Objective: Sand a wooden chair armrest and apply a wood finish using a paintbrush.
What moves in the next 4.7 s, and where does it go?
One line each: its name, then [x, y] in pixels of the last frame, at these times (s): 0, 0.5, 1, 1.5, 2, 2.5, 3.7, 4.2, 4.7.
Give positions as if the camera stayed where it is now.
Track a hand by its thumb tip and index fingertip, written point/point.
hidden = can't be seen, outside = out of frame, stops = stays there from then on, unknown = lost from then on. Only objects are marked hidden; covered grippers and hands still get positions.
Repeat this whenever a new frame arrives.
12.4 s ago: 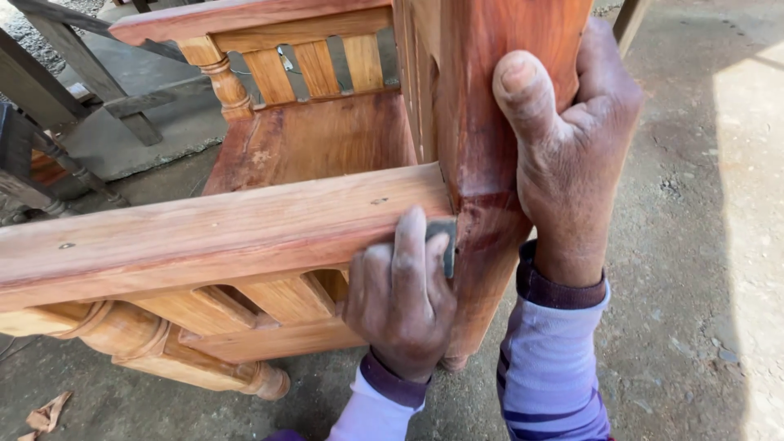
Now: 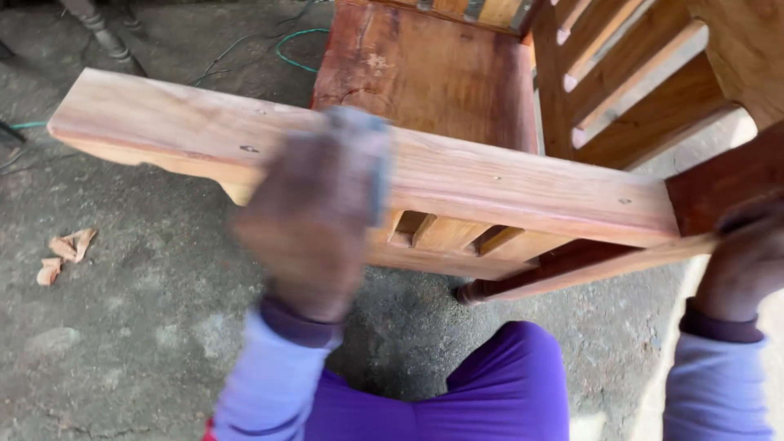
folded gray sandpaper: [371, 159] [384, 176] [511, 194] [377, 173] [438, 167] [479, 143] [260, 172] [251, 168] [259, 164]
left hand: [362, 140]/[346, 111] [382, 143]/[353, 138] [501, 187]/[490, 165] [424, 149]/[389, 152] [431, 124]/[407, 125] [473, 144]/[448, 145] [241, 177]/[243, 162] [210, 156]/[208, 150] [224, 145]/[230, 150]
right hand: outside/[782, 191] [546, 150]/[548, 163] [542, 154]/[552, 181] [543, 151]/[546, 168] [538, 147]/[543, 157] [543, 145]/[545, 154] [544, 181]/[538, 188] [519, 194]/[542, 169] [616, 262]/[689, 260]

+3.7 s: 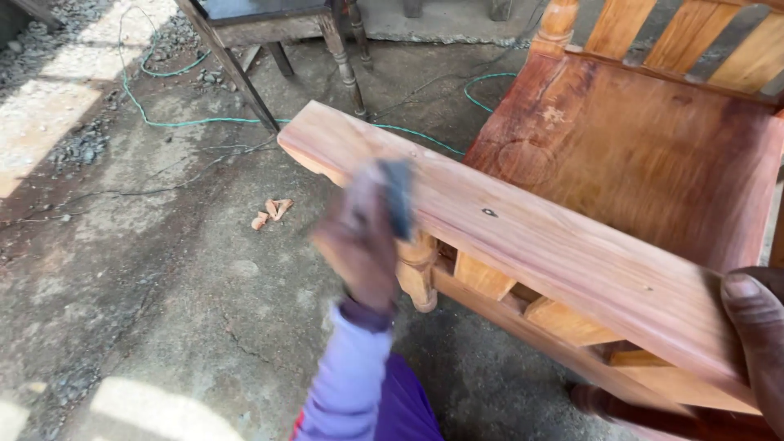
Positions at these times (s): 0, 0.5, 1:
left hand: [380, 196]/[387, 185] [364, 175]/[365, 169] [377, 168]/[382, 172]
right hand: [732, 301]/[723, 306] [676, 304]/[729, 284] outside

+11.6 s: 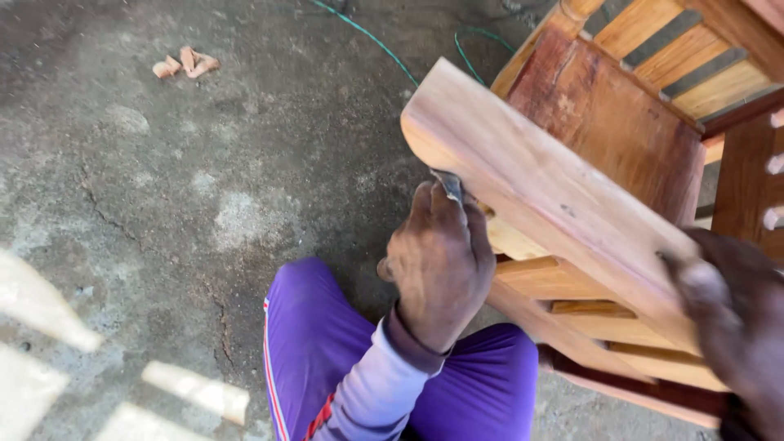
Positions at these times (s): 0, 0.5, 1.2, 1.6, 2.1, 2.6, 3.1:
folded gray sandpaper: [450, 185] [443, 200] [452, 192] [443, 197] [451, 204] [452, 190] [463, 175]
wooden armchair with slatted back: [612, 202] [612, 202] [612, 202] [612, 202] [639, 165] [656, 113] [627, 77]
left hand: [468, 206]/[457, 208] [458, 226]/[446, 216] [471, 227]/[457, 181] [457, 210]/[452, 201] [464, 205]/[476, 197] [463, 190]/[453, 176] [475, 168]/[458, 163]
right hand: [653, 247]/[658, 230] [616, 223]/[634, 217] [613, 223]/[638, 211] [602, 227]/[632, 209] [606, 237]/[642, 205] [597, 183]/[598, 216] [609, 167]/[624, 215]

